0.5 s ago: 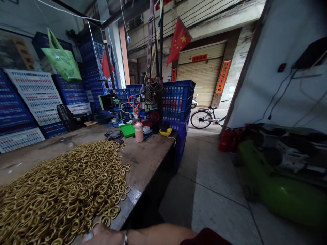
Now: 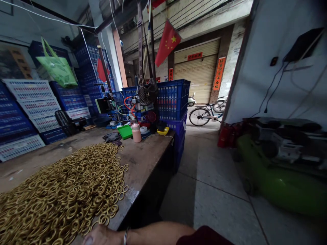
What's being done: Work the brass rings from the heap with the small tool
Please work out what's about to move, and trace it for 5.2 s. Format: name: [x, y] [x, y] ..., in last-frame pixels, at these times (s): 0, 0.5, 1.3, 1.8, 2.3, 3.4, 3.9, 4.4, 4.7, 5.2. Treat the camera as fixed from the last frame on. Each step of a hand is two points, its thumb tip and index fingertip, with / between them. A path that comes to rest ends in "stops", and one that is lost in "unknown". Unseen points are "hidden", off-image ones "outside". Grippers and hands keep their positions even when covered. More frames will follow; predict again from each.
small dark-bladed hand tool: hidden [94, 236] [97, 229] outside [106, 219] [89, 235] [89, 231] outside outside [108, 215]
right hand: outside outside [86, 244]/outside outside [103, 223]/[100, 224] [86, 238]/[85, 240] [79, 244]/outside outside outside [104, 221]/[104, 218]

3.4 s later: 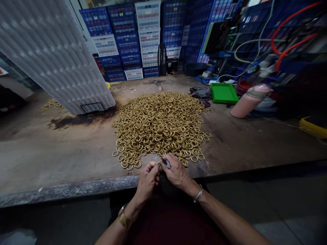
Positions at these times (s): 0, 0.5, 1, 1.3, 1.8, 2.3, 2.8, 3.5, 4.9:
small dark-bladed hand tool: [166, 163] [166, 160] [160, 170] [158, 171] [179, 162] [162, 159] [166, 153] [161, 161] [157, 169]
small bunch of brass rings: [158, 167] [157, 168] [154, 170] [152, 171] [148, 182] [147, 180] [145, 163] [152, 166] [150, 169]
left hand: [160, 164]/[161, 169] [157, 167]/[159, 171] [156, 166]/[157, 171] [153, 168]/[154, 176] [150, 170]/[152, 174] [148, 168]/[149, 175] [151, 163]/[151, 157] [154, 165]/[157, 169] [152, 166]/[152, 172]
right hand: [163, 163]/[162, 163] [159, 162]/[160, 167] [162, 171]/[159, 172] [162, 173]/[159, 172] [175, 163]/[175, 160] [167, 163]/[164, 159] [159, 156]/[160, 158] [155, 162]/[157, 166] [160, 171]/[157, 170]

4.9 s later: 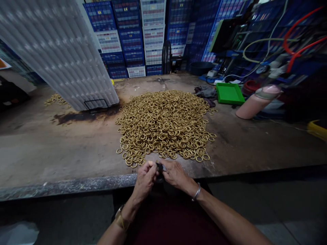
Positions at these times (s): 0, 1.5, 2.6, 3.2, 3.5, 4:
small dark-bladed hand tool: [161, 167] [170, 158] [162, 167] [165, 159] [163, 157] [165, 163]
small bunch of brass rings: [155, 168] [154, 165] [155, 169] [149, 179] stops
left hand: [157, 165]/[157, 171] [157, 159]/[157, 161] [158, 163]/[158, 168] [152, 165]/[153, 170] [151, 166]/[152, 165] [154, 163]/[153, 164]
right hand: [165, 170]/[161, 169] [163, 158]/[162, 159] [165, 170]/[161, 170] [166, 161]/[165, 158] [164, 160]/[165, 156] [161, 163]/[161, 162]

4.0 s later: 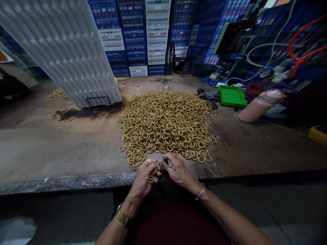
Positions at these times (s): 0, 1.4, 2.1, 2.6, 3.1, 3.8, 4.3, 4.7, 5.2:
small dark-bladed hand tool: [167, 162] [163, 168] [161, 156] [164, 161] [164, 163] [167, 160] [168, 163] [163, 168] [164, 162]
small bunch of brass rings: [152, 176] [157, 170] [149, 176] [148, 175] [154, 170] [155, 173] [156, 171] [156, 171] [155, 177]
left hand: [157, 162]/[156, 163] [158, 164]/[159, 169] [152, 164]/[153, 165] [153, 164]/[151, 165] [158, 164]/[159, 166] [159, 165]/[159, 169] [158, 165]/[158, 169] [158, 165]/[158, 171] [156, 168]/[156, 173]
right hand: [164, 162]/[163, 161] [165, 169]/[162, 170] [166, 160]/[163, 157] [163, 163]/[163, 159] [163, 165]/[162, 163] [161, 162]/[162, 165] [163, 162]/[162, 165] [164, 170]/[163, 172] [167, 166]/[163, 163]

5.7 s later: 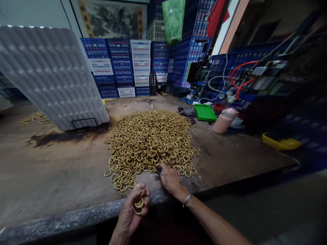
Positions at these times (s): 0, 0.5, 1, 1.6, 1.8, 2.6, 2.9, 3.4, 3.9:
small dark-bladed hand tool: [160, 169] [160, 169] [158, 171] [158, 176] [156, 175] [156, 177] [157, 177] [153, 187] [158, 175]
small bunch of brass rings: [138, 205] [141, 201] [147, 184] [144, 186] [143, 188] [143, 193] [143, 196] [146, 193] [145, 196]
left hand: [141, 188]/[143, 186] [146, 185]/[145, 188] [150, 184]/[151, 175] [146, 184]/[149, 186] [147, 184]/[149, 188] [147, 184]/[148, 190] stops
right hand: [163, 173]/[160, 170] [157, 170]/[156, 172] [151, 179]/[153, 179] [151, 177]/[152, 180] [149, 178]/[150, 182] [149, 180]/[149, 184] [151, 179]/[151, 183] [156, 189]/[152, 192] [152, 178]/[152, 183]

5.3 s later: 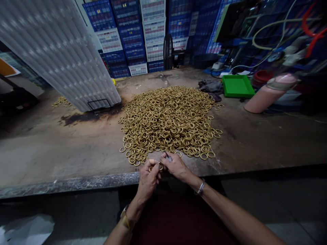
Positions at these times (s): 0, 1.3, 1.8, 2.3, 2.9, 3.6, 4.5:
small dark-bladed hand tool: [168, 157] [163, 166] [177, 154] [174, 156] [171, 153] [170, 157] [167, 159]
small bunch of brass rings: [154, 168] [154, 170] [152, 174] [152, 175] [160, 171] [158, 171] [159, 183]
left hand: [160, 163]/[159, 165] [159, 166]/[157, 171] [153, 162]/[153, 166] [155, 162]/[156, 165] [166, 168]/[166, 161] [162, 164]/[165, 171] [165, 176]/[166, 184]
right hand: [161, 159]/[162, 163] [166, 167]/[162, 169] [177, 157]/[176, 152] [177, 160]/[175, 155] [163, 162]/[166, 161] [163, 161]/[165, 165] [171, 166]/[168, 161]

